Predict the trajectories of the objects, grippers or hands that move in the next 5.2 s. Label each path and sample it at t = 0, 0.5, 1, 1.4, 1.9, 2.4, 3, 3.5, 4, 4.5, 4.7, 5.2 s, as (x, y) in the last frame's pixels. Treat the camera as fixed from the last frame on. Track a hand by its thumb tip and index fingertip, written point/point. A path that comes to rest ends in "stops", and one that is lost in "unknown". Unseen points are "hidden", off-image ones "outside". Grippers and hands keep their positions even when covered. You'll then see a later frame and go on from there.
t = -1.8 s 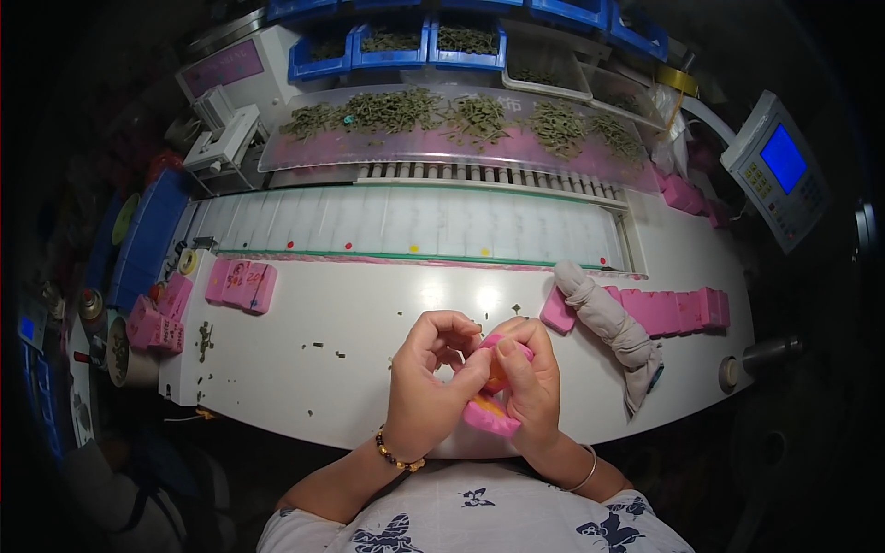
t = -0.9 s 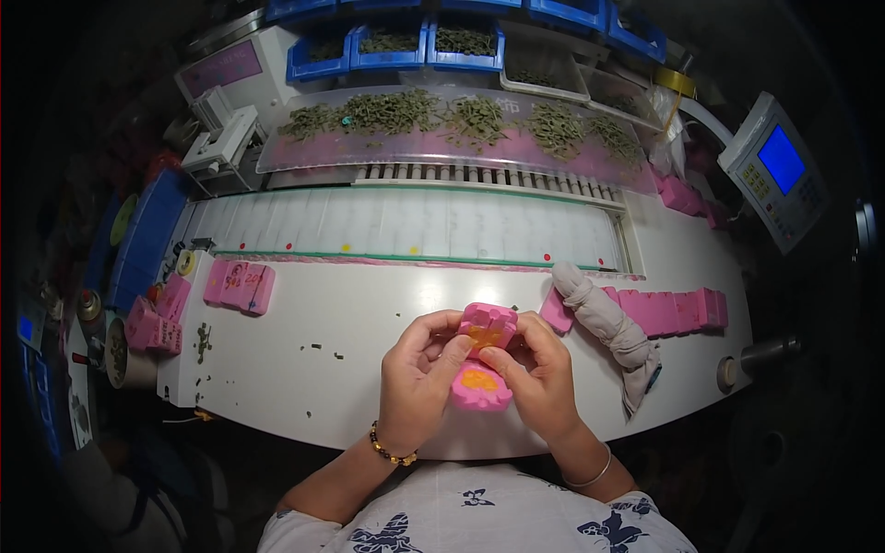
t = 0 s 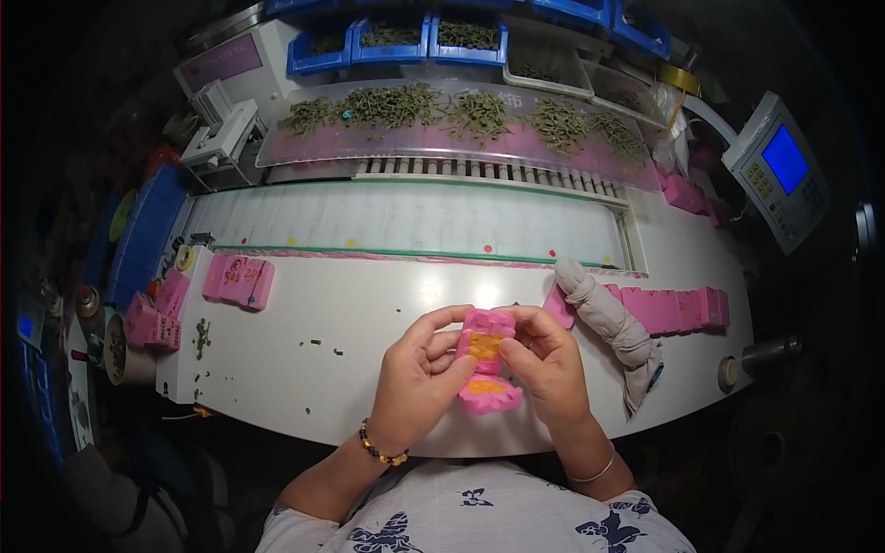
left hand: (474, 358)/(469, 311) (476, 360)/(473, 314) (491, 361)/(484, 327) (482, 352)/(476, 323) (485, 355)/(477, 324) (477, 348)/(470, 320) (472, 352)/(462, 302) (476, 357)/(469, 305) (464, 349)/(461, 311) stops
right hand: (503, 343)/(494, 313) (501, 344)/(494, 315) (496, 361)/(492, 335) (493, 360)/(491, 334) (497, 357)/(496, 334) (490, 355)/(491, 325) (490, 352)/(489, 323) (486, 353)/(485, 330) (482, 360)/(484, 333) (488, 354)/(492, 325) (489, 356)/(492, 325) (486, 363)/(486, 332)

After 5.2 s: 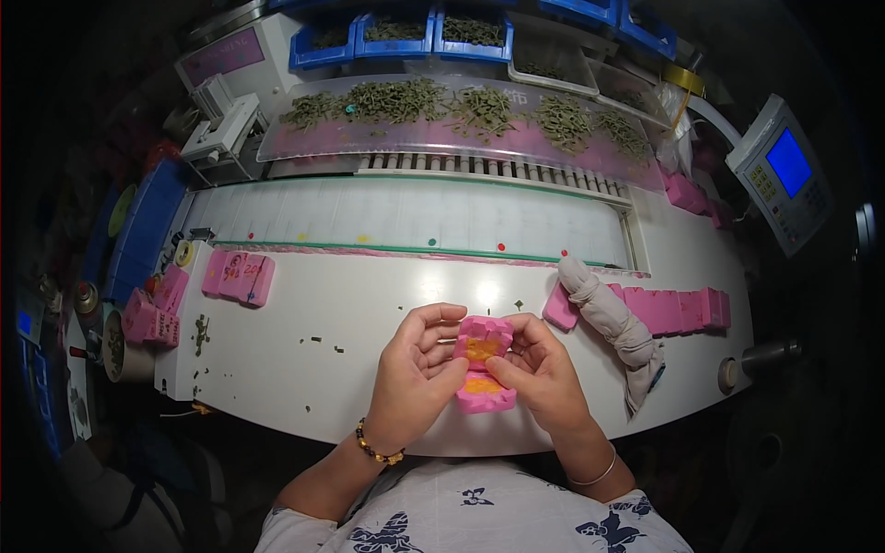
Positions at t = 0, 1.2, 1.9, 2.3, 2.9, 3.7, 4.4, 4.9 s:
pink mold with yellow interior: (485, 365) (485, 371) (494, 364) (493, 366) (493, 370) (489, 372) (489, 369) (489, 344)
left hand: (468, 362)/(459, 311) (478, 351)/(474, 326) (479, 358)/(477, 318) (477, 365)/(473, 315) (476, 364)/(470, 319) (475, 370)/(468, 319) (476, 364)/(469, 318) (458, 328)/(472, 316)
right hand: (488, 362)/(489, 331) (485, 366)/(488, 345) (492, 359)/(490, 334) (491, 360)/(491, 333) (491, 363)/(491, 333) (492, 362)/(490, 331) (491, 368)/(491, 329) (508, 336)/(499, 313)

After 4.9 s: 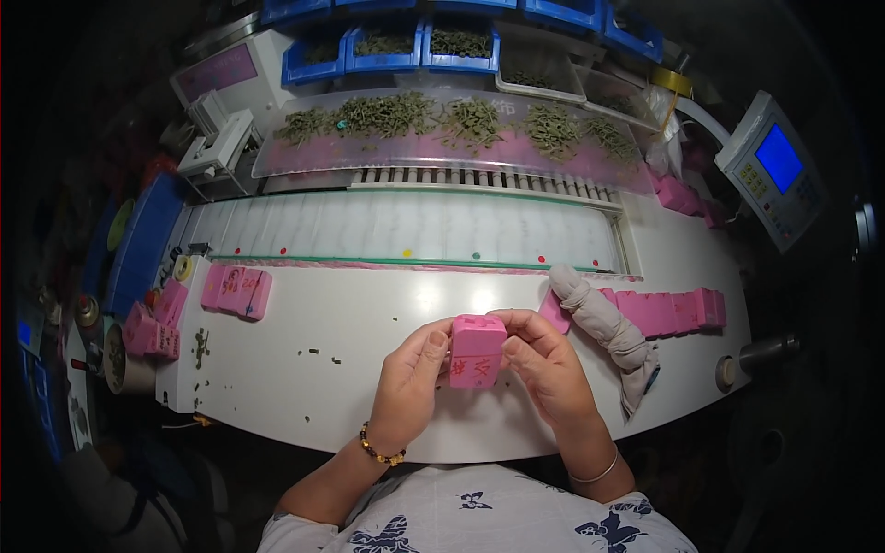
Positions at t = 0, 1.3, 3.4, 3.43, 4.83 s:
pink mold with yellow interior: (476, 351) (416, 286) (249, 212) (249, 212) hidden
tied gray cloth bundle: (607, 326) (607, 326) (706, 325) (708, 325) (638, 342)
long row of pink molds: (647, 312) (647, 312) (642, 316) (644, 315) (470, 269)
left hand: (451, 337)/(465, 325) (428, 302)/(411, 275) (553, 331)/(572, 291) (555, 332)/(573, 292) (554, 292)/(564, 268)
right hand: (500, 344)/(492, 322) (503, 320)/(500, 301) (715, 290)/(708, 293) (716, 291)/(708, 294) (635, 277)/(630, 291)

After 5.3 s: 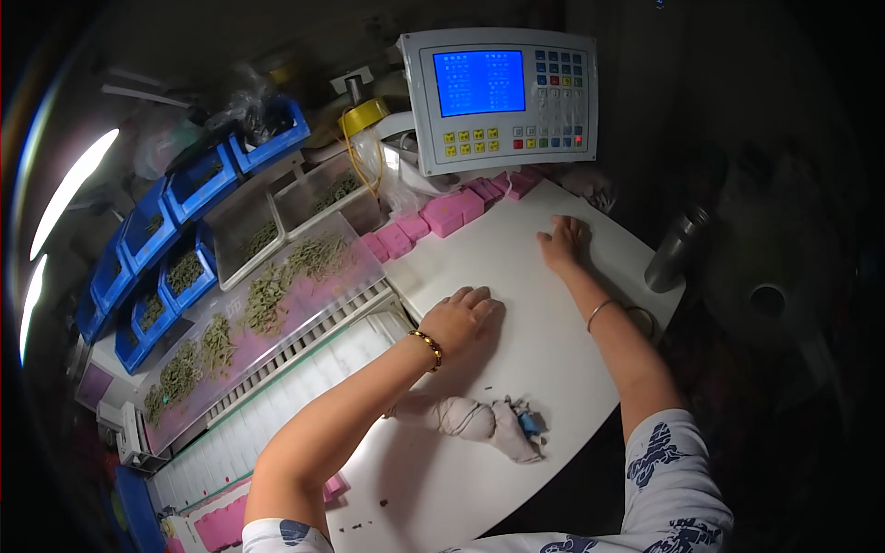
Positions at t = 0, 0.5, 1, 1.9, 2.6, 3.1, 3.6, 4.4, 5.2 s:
bunch of pink molds with blue and red writing: (506, 185) (506, 185) (506, 185) (498, 190) (500, 191) (505, 191) (502, 191) (522, 249) (501, 368)
left hand: (486, 332)/(493, 306) (505, 328)/(518, 301) (510, 326)/(516, 299) stops
right hand: (538, 236)/(553, 221) (551, 187)/(561, 168) (542, 166)/(547, 152) (519, 177)/(522, 159) (499, 171)/(496, 153) (502, 177)/(496, 159) (502, 186)/(493, 169) (525, 254)/(513, 238) (485, 328)/(501, 288)

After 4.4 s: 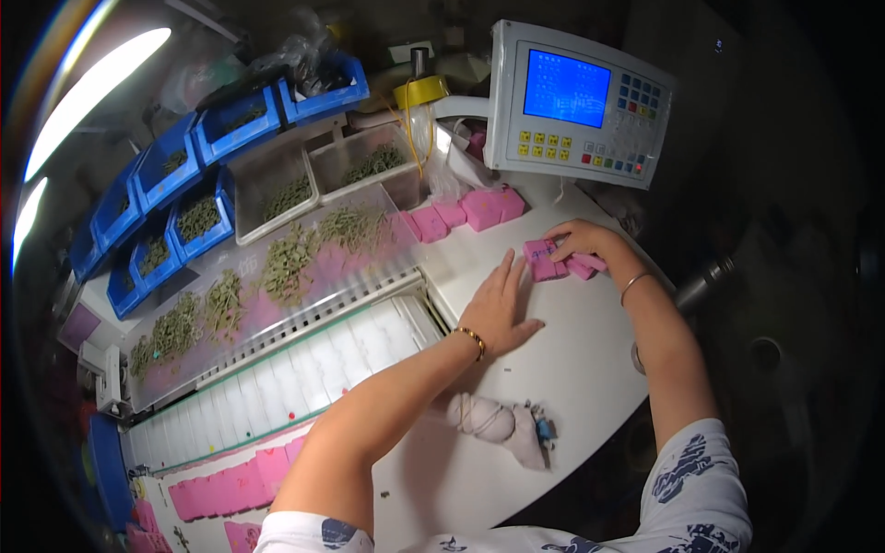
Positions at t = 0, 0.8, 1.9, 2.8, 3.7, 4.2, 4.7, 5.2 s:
tied gray cloth bundle: (488, 419) (480, 435) (429, 461) stops
bunch of pink molds with blue and red writing: (561, 260) (531, 383) (497, 448) stops
short row of pink molds: (455, 214) (455, 214) (455, 214) (457, 238) (524, 336) (497, 358) stops
left hand: (540, 322)/(526, 260) (497, 402)/(476, 352) (387, 289)/(361, 255) (429, 288)/(403, 261) (470, 375)/(446, 329) (269, 461)/(246, 432) (229, 526)/(212, 510) (239, 542)/(219, 527)
right hand: (555, 262)/(544, 244) (511, 331)/(530, 293) (517, 243)/(546, 223) (495, 201)/(529, 176) (558, 281)/(578, 245) (493, 216)/(511, 202) (454, 207)/(460, 201) (452, 212)/(445, 208)

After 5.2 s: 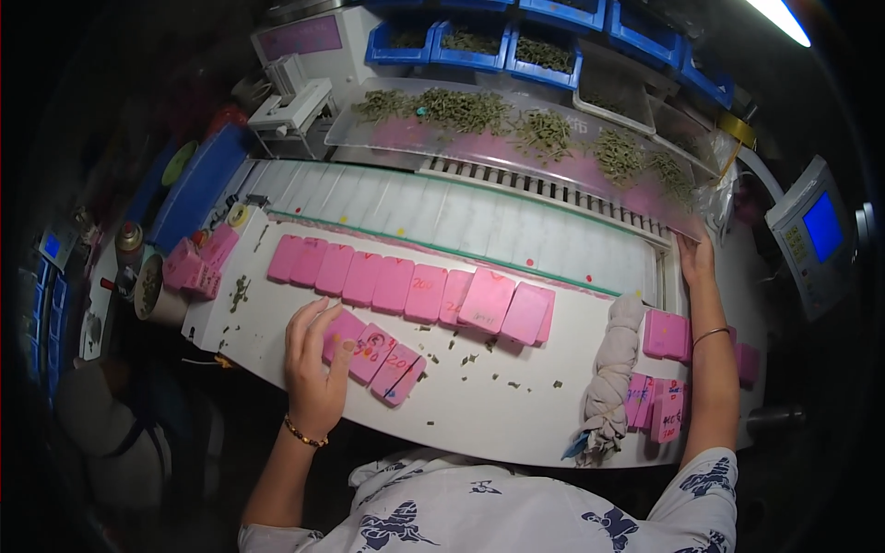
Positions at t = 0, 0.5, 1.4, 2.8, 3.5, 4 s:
tied gray cloth bundle: (610, 379) (610, 379) (619, 347) (630, 358) stops
pink mold marked 200: (398, 375) (418, 371) (435, 350) (509, 369) (536, 359) (508, 373)
thin black rubber band: (401, 376) (425, 368) (438, 350) (494, 357) (445, 313) (488, 345)
left hand: (349, 341)/(339, 312) (425, 404)/(415, 377) (440, 374)/(432, 335) (501, 399)/(495, 389) (442, 324)/(465, 308) (502, 401)/(499, 328)
right hand: (700, 222)/(692, 215) (650, 325)/(660, 299) (616, 360)/(610, 325) (513, 379)/(496, 346) (568, 350)/(525, 327) (499, 400)/(512, 346)

